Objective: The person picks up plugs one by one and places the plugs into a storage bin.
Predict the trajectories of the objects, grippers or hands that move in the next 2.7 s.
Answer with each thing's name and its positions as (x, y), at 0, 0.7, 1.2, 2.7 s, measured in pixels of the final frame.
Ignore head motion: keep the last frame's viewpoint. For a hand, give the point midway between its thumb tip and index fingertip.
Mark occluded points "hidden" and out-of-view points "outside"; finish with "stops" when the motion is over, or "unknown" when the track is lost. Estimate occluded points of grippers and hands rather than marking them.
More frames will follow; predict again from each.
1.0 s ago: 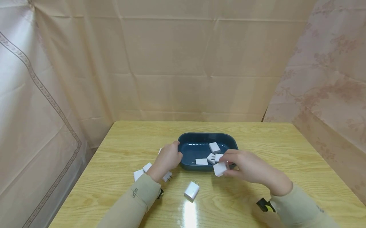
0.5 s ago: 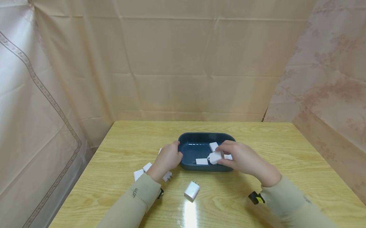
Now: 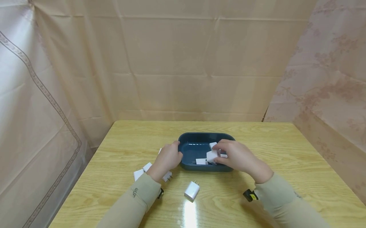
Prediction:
white charger plug: (212, 156) (221, 156) stops
left hand: (180, 147) (180, 147) (180, 146) (189, 149)
right hand: (213, 157) (214, 157) (218, 142) (235, 140)

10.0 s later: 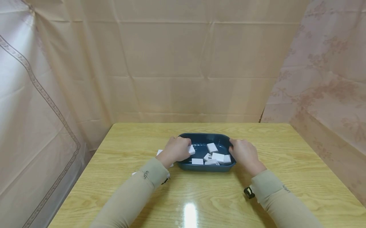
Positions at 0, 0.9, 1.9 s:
left hand: (190, 151) (190, 147) (173, 147)

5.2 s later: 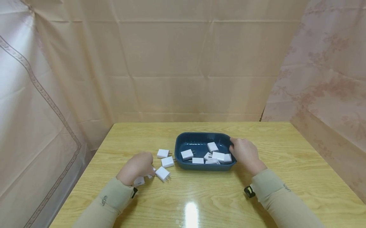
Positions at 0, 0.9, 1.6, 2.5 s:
white charger plug: (152, 172) (150, 168) (152, 145) (167, 137)
left hand: (152, 172) (152, 165) (154, 144) (169, 135)

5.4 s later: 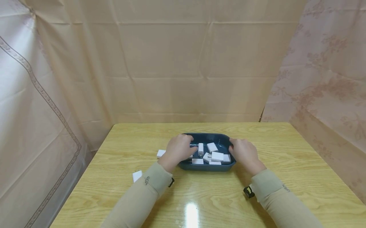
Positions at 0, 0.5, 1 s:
left hand: (196, 144) (189, 145) (181, 149)

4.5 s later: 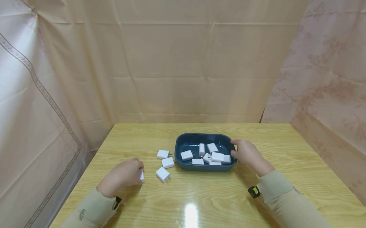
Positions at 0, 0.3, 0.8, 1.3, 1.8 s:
white charger plug: (141, 176) (143, 171) (148, 161) (160, 152) (169, 146)
left hand: (143, 177) (145, 172) (150, 161) (163, 151) (171, 145)

